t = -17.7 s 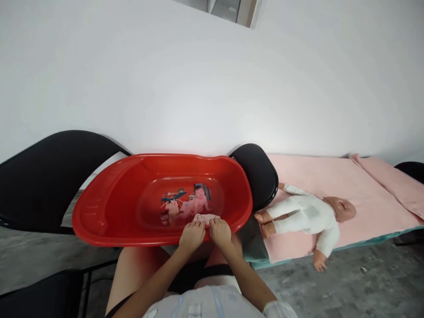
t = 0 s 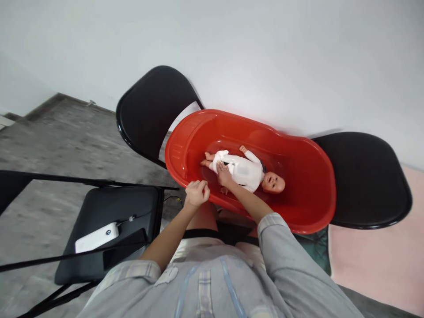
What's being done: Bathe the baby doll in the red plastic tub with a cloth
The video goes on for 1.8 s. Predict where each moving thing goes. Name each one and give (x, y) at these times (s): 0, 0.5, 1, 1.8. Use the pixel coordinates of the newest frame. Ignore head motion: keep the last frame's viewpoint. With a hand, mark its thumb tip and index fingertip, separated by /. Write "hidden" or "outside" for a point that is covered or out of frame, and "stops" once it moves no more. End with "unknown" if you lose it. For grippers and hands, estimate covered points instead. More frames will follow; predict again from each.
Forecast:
small pale washcloth: (221, 160) (237, 161) (254, 162) (214, 157)
left hand: (205, 186)/(206, 187) (205, 184)/(206, 185) (216, 162)/(215, 156) (207, 159)/(209, 153)

